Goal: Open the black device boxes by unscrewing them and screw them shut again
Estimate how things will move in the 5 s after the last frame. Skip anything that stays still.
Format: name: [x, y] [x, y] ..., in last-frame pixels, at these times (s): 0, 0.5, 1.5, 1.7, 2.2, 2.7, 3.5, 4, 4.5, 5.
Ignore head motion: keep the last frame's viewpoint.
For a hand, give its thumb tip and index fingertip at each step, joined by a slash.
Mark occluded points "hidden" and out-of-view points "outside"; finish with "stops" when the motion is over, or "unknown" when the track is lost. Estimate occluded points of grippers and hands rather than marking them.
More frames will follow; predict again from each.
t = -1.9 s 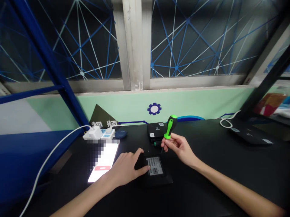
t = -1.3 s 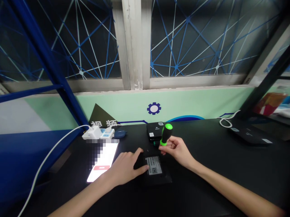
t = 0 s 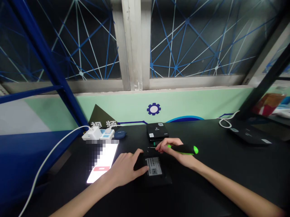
long lime-green and black screwdriver: [177, 148] [178, 149] [184, 144] [183, 143] [165, 139] [165, 142] [164, 142] [169, 144] [165, 140] [165, 141]
black box cover with white label: [155, 167] [154, 167] [153, 173] [152, 173] [154, 170] stops
black device box shell: [155, 172] [156, 172] [154, 178] [154, 177] [155, 175] stops
left hand: [148, 166]/[143, 153] [148, 166]/[146, 150] [146, 158]/[138, 157] [146, 161]/[132, 166] [144, 159]/[133, 167] [144, 158]/[134, 167] [144, 158]/[134, 167] [141, 155]/[136, 165] stops
right hand: [162, 146]/[162, 152] [162, 146]/[162, 154] [168, 140]/[177, 155] [167, 139]/[176, 155] [151, 140]/[163, 155] [159, 160]/[163, 155] [161, 154]/[161, 156] [161, 159]/[164, 154] [162, 156]/[161, 155] [162, 151]/[160, 154]

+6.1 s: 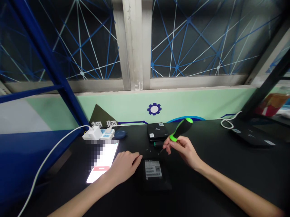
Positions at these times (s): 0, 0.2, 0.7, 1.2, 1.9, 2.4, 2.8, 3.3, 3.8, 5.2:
long lime-green and black screwdriver: [177, 134] [181, 141] [179, 148] [179, 149] [188, 139] [178, 163] [179, 166] [173, 166] stops
small dark-green and black screwdriver: [159, 144] [159, 144] [159, 144] [159, 144] [159, 144] [159, 144] [159, 144] [162, 144] [161, 146] [169, 135]
black box cover with white label: [154, 171] [154, 171] [154, 171] [154, 171] [154, 177] [153, 174] [153, 174] [152, 172] stops
black device box shell: [155, 175] [155, 175] [155, 176] [155, 176] [154, 182] [154, 178] [154, 178] [153, 177] stops
left hand: [141, 155]/[134, 165] [141, 155]/[136, 162] [145, 162]/[148, 150] [145, 163]/[147, 151] [147, 168]/[142, 164] [146, 162]/[142, 160] [148, 170]/[142, 159] [148, 166]/[142, 159] [147, 165]/[142, 159] [151, 197]/[149, 155]
right hand: [170, 142]/[167, 145] [170, 144]/[168, 145] [166, 144]/[162, 154] [166, 144]/[164, 156] [178, 128]/[181, 142] [164, 155]/[182, 156] [164, 156]/[178, 158] [166, 144]/[169, 143] [164, 149]/[164, 143] [170, 136]/[173, 132]

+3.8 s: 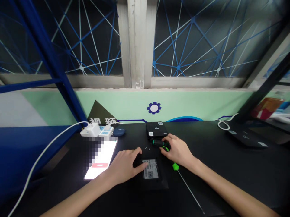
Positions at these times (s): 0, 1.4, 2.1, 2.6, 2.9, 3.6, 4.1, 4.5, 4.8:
small dark-green and black screwdriver: [161, 143] [172, 133] [170, 134] [170, 136] [171, 136] [160, 130] [160, 130] [162, 132] [167, 127]
black box cover with white label: [151, 170] [151, 169] [151, 169] [151, 169] [151, 169] [151, 168] [151, 169] [151, 167] [148, 164]
black device box shell: [152, 174] [152, 173] [153, 173] [153, 173] [153, 173] [152, 172] [153, 173] [152, 172] [149, 168]
left hand: [146, 163]/[141, 156] [150, 194]/[148, 153] [151, 197]/[149, 152] [150, 196]/[149, 152] [151, 197]/[149, 153] [150, 197]/[150, 154] [149, 196]/[149, 153] [145, 193]/[149, 151] [143, 188]/[147, 149]
right hand: [163, 147]/[163, 142] [170, 134]/[173, 131] [168, 136]/[171, 132] [166, 137]/[173, 133] [168, 135]/[172, 130] [154, 133]/[159, 127] [156, 128]/[158, 128] [158, 127]/[159, 129] [164, 124]/[166, 124]

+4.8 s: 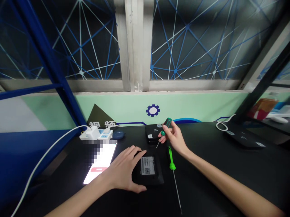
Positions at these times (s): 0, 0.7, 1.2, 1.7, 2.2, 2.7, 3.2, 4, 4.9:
small dark-green and black screwdriver: [165, 129] [162, 131] [160, 135] [160, 135] [169, 127] [179, 150] [177, 151] [176, 149] [176, 149]
black box cover with white label: [148, 166] [151, 171] [152, 175] [151, 171] stops
black device box shell: [149, 171] [152, 176] [153, 179] [152, 176] stops
left hand: [143, 192]/[146, 152] [145, 199]/[150, 155] [145, 202]/[151, 156] [145, 199]/[149, 153] [150, 200]/[151, 155] [131, 158]/[134, 163] [131, 160]/[131, 168] stops
right hand: [163, 126]/[164, 126] [161, 128]/[162, 128] [158, 130]/[159, 133] [156, 133]/[157, 132] [164, 127]/[166, 126] [175, 149]/[176, 145] [171, 147]/[174, 147] [160, 194]/[147, 156] [161, 196]/[145, 160]

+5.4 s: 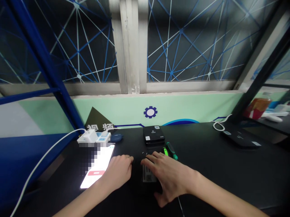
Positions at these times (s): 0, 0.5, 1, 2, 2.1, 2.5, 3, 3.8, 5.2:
black box cover with white label: [150, 174] [150, 174] [151, 169] [152, 137] stops
green circuit board: hidden hidden [143, 180] [143, 180] [143, 180] [143, 180] [143, 180] [144, 176] [162, 146]
left hand: [128, 162]/[131, 167] [128, 163]/[131, 167] [128, 163]/[131, 165] [128, 163]/[129, 168] [128, 164]/[129, 169] [128, 164]/[128, 169] [128, 162]/[127, 170] [129, 163]/[127, 172] [134, 171]/[129, 187]
right hand: [159, 203]/[143, 166] [161, 201]/[150, 169] [164, 191]/[154, 163] [156, 146]/[158, 134] [156, 146]/[157, 134] [157, 147]/[155, 135] [161, 154]/[161, 157] [159, 172]/[159, 168] [165, 151]/[167, 147]

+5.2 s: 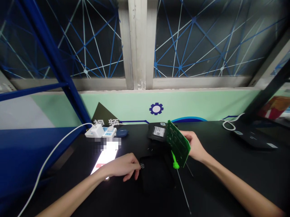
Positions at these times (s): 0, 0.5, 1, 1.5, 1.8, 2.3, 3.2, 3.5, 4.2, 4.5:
green circuit board: [178, 143] [177, 145] [169, 154] [158, 168] [156, 170] [156, 175] stops
right hand: [173, 148]/[174, 145] [172, 150]/[175, 147] [171, 157]/[171, 155] [167, 166]/[164, 164] [167, 167]/[164, 164] [168, 164]/[165, 165] [167, 169]/[164, 167] [166, 168]/[164, 166] [160, 142]/[158, 125] [161, 142]/[159, 128]

